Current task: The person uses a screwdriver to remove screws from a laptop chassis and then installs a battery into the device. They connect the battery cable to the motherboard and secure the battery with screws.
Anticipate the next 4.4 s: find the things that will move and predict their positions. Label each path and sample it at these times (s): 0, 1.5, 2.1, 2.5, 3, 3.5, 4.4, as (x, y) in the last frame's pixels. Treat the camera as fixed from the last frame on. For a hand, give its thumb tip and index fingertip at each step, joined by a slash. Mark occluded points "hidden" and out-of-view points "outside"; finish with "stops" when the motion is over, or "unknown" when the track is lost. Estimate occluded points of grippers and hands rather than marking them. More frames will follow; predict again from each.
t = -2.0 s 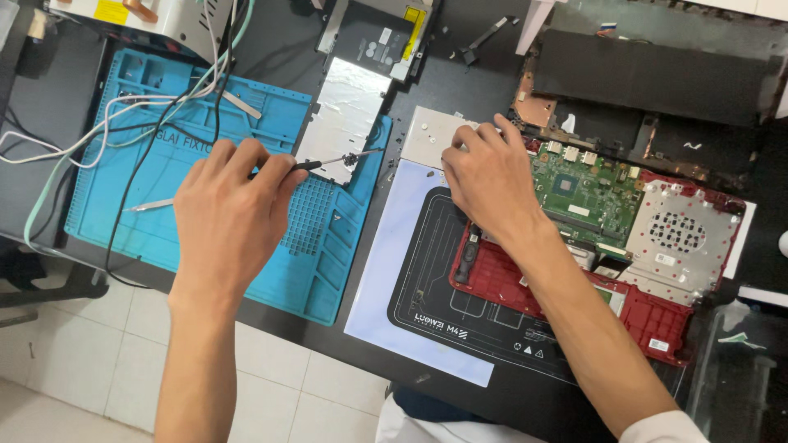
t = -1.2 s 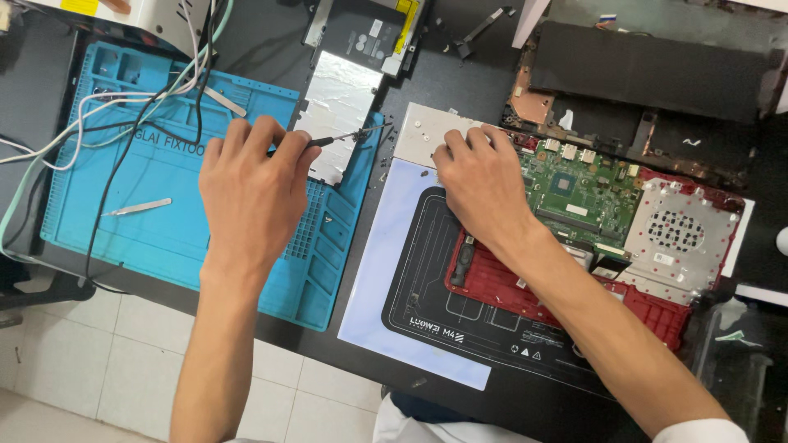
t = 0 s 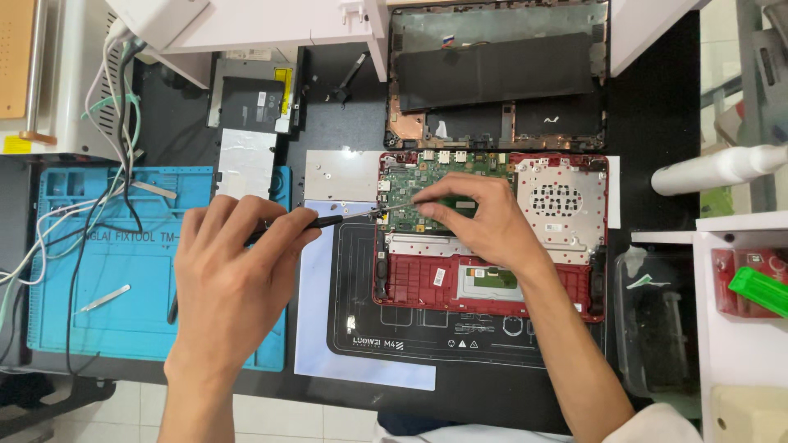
black-handled screwdriver: (323, 221) (336, 167) (368, 155) (363, 160) hidden hidden hidden
left hand: (310, 232)/(308, 215) (316, 174)/(317, 172) (342, 180)/(355, 164) (330, 179)/(338, 152) (375, 167)/(340, 152) (349, 159)/(350, 149) (362, 165)/(358, 159)
right hand: (423, 210)/(418, 197) (403, 221)/(398, 194) stops

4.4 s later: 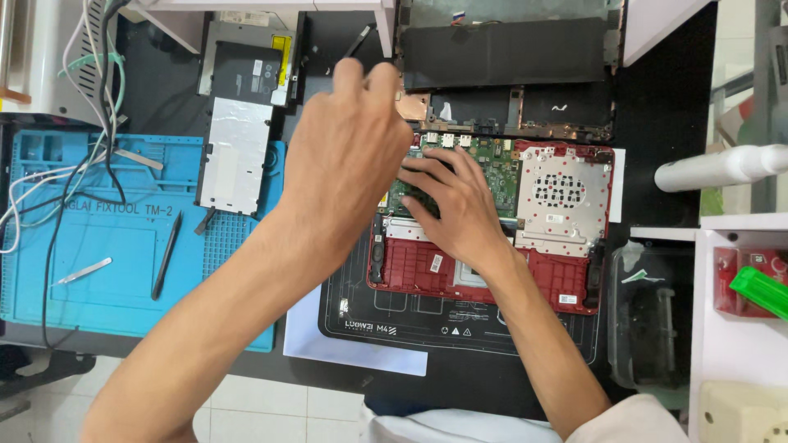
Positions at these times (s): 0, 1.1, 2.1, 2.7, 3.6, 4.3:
left hand: (367, 138)/(363, 131) (346, 152)/(338, 153) (290, 316)/(282, 320) (408, 233)/(394, 202) (399, 232)/(395, 203) (466, 204)/(469, 179)
right hand: (406, 202)/(403, 174) (402, 212)/(401, 178) (407, 222)/(399, 174) (513, 234)/(535, 200) (507, 237)/(519, 209) (518, 243)/(525, 217)

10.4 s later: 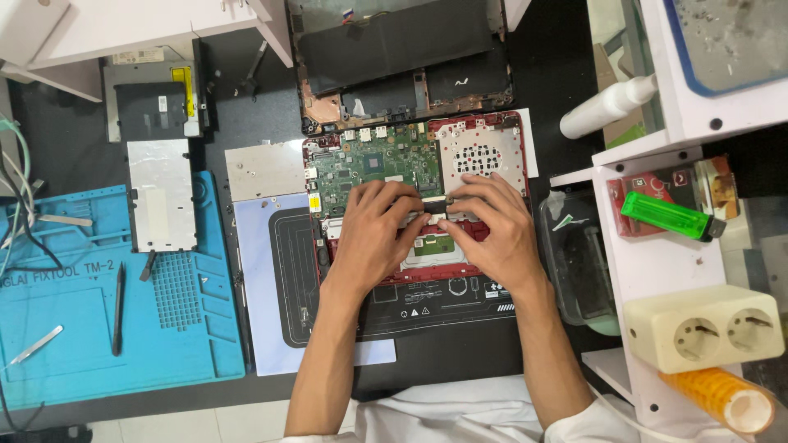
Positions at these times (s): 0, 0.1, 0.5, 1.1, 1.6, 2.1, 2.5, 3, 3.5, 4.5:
flat black laptop battery: (396, 46) (396, 46) (396, 46) (396, 46) (396, 40) (391, 52) (389, 165) (405, 247) stops
left hand: (425, 219)/(418, 209) (425, 220)/(419, 209) (431, 225)/(420, 212) (347, 135)/(331, 110) (318, 78)/(298, 55) (305, 92)/(278, 66) (290, 187)/(263, 164) (317, 254)/(293, 234) (320, 252)/(297, 233) (318, 256)/(292, 238)
right hand: (443, 224)/(453, 208) (443, 226)/(453, 210) (447, 224)/(457, 213) (468, 136)/(475, 116) (471, 44)/(496, 14) (483, 54)/(498, 29) (489, 188)/(506, 148) (511, 251)/(521, 228) (513, 250)/(519, 227) (510, 250)/(516, 234)

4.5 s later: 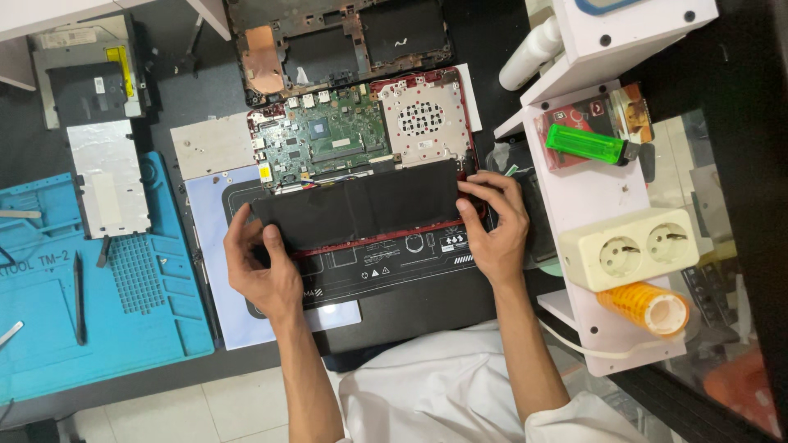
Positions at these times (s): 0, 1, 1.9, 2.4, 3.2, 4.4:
flat black laptop battery: (357, 206) (365, 212) (371, 208) stops
left hand: (273, 225)/(245, 209) (270, 228)/(247, 217) (284, 228)/(257, 208) (285, 227)/(259, 207) (293, 220)/(267, 201) (292, 224)/(285, 215)
right hand: (459, 201)/(463, 184) (460, 203)/(468, 190) (464, 203)/(468, 187) (463, 203)/(470, 187) (466, 202)/(461, 190) (430, 204)/(425, 177)

